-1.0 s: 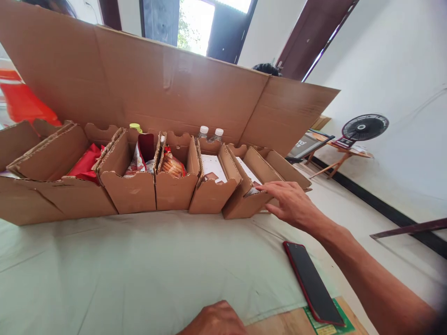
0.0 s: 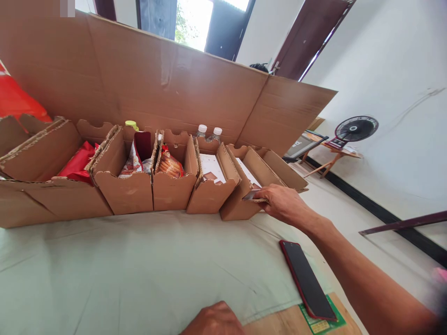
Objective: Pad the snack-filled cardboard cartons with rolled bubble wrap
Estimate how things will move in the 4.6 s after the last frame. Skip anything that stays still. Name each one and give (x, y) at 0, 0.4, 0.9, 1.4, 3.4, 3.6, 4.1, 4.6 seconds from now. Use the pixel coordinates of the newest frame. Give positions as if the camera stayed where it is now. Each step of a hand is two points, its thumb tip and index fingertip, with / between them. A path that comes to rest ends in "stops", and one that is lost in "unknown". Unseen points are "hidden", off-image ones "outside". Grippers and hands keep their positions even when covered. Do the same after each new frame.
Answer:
cardboard carton holding a white box: (211, 181) (211, 181) (211, 181) (211, 180) (220, 257) (215, 257) (209, 255) (214, 256)
white product box: (212, 168) (212, 168) (212, 168) (212, 168) (217, 248) (199, 250) (204, 255) (220, 248)
right hand: (264, 201)/(254, 203) (260, 199)/(255, 201) (258, 194)/(254, 194) (224, 192)/(217, 178) (255, 269)/(231, 267) (186, 258)/(177, 266) (205, 257)/(196, 255) (243, 297)/(245, 275)

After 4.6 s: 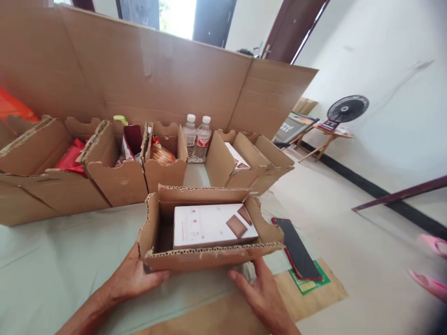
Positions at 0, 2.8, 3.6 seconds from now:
cardboard carton holding a white box: (208, 233) (180, 209) (180, 209)
white product box: (213, 225) hidden (225, 196)
bubble wrap strip: hidden outside (75, 319)
left hand: (167, 265)/(166, 236) (15, 276)/(24, 274) (24, 276)/(33, 271)
right hand: (236, 264)/(239, 248) (111, 299)/(111, 278) (108, 325)/(94, 329)

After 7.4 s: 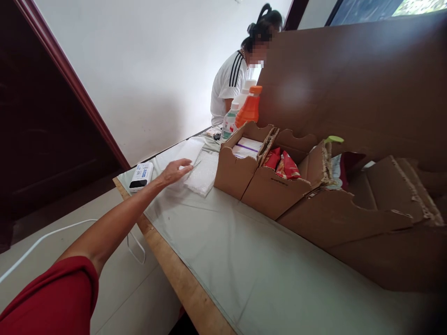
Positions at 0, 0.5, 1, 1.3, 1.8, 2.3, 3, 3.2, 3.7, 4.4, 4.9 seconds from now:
bubble wrap strip: (187, 154) (184, 158) (207, 207) outside outside outside outside outside outside outside outside
left hand: (194, 169)/(193, 166) (185, 164)/(183, 161) (215, 252)/(220, 260) outside outside outside outside outside/(276, 324) outside outside outside

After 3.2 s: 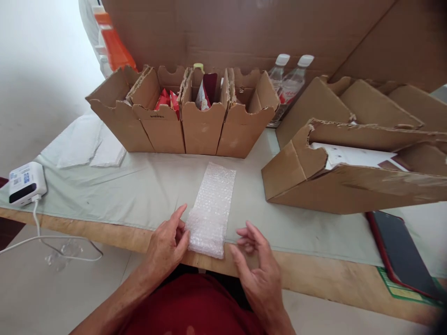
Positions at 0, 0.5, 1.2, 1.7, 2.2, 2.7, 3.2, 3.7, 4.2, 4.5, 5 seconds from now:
cardboard carton holding a white box: (349, 172) (349, 172) (349, 172) (349, 172) (349, 172) (349, 172) (349, 172) (349, 172) (366, 185) (368, 185) (359, 187)
bubble wrap strip: (211, 210) (210, 211) (213, 215) (213, 217) (213, 205) (208, 226) (217, 232) (398, 239) (362, 154) (322, 154) (315, 159)
left hand: (185, 228)/(187, 205) (192, 249)/(200, 230) (194, 237)/(204, 224) (195, 235)/(204, 219) (195, 218)/(190, 199) (204, 223)/(189, 198) (212, 226)/(206, 224) (273, 208)/(293, 184) (324, 188)/(343, 173) (322, 193)/(356, 168) (302, 196)/(305, 163)
right hand: (234, 246)/(242, 225) (220, 246)/(208, 243) (223, 242)/(214, 233) (227, 240)/(220, 228) (227, 222)/(221, 213) (228, 235)/(230, 213) (229, 242)/(227, 227) outside/(428, 227) (384, 136)/(373, 148) (335, 143)/(326, 147) (324, 154)/(312, 156)

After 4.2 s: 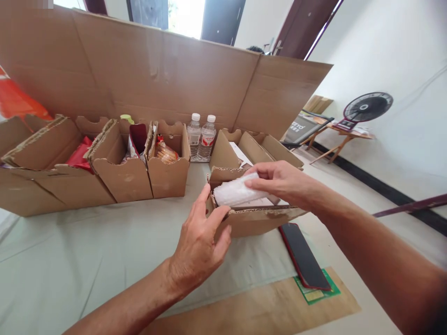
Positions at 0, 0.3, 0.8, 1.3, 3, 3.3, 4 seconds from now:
cardboard carton holding a white box: (258, 207) (260, 207) (258, 206) (257, 207) (248, 246) (250, 243) (224, 186)
white product box: (265, 200) (265, 200) (265, 200) (265, 200) (251, 237) (250, 232) (222, 178)
bubble wrap strip: (239, 191) (222, 190) (222, 193) (223, 198) (210, 195) (209, 192) hidden
left hand: (222, 224)/(229, 210) (224, 228)/(233, 206) (219, 229)/(212, 200) (220, 233)/(210, 201) (187, 232)/(182, 210) (190, 248)/(187, 217) (195, 269)/(200, 223)
right hand: (242, 180)/(243, 186) (225, 183)/(223, 185) (223, 190)/(219, 192) (259, 209)/(261, 193) unknown

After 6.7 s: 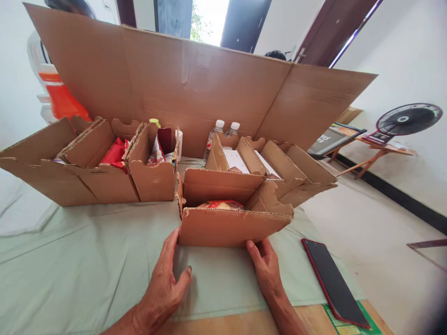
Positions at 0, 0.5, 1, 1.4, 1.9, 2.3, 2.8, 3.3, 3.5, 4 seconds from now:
bubble wrap strip: hidden outside outside outside outside outside outside (120, 304) (169, 296) (173, 286)
left hand: (184, 266)/(179, 231) (180, 271)/(174, 227) (32, 282)/(44, 256) (38, 286)/(43, 262) (37, 287)/(42, 263) (32, 287)/(42, 266) outside (32, 277)/(39, 266) (79, 277)/(82, 263) (127, 288)/(132, 271)

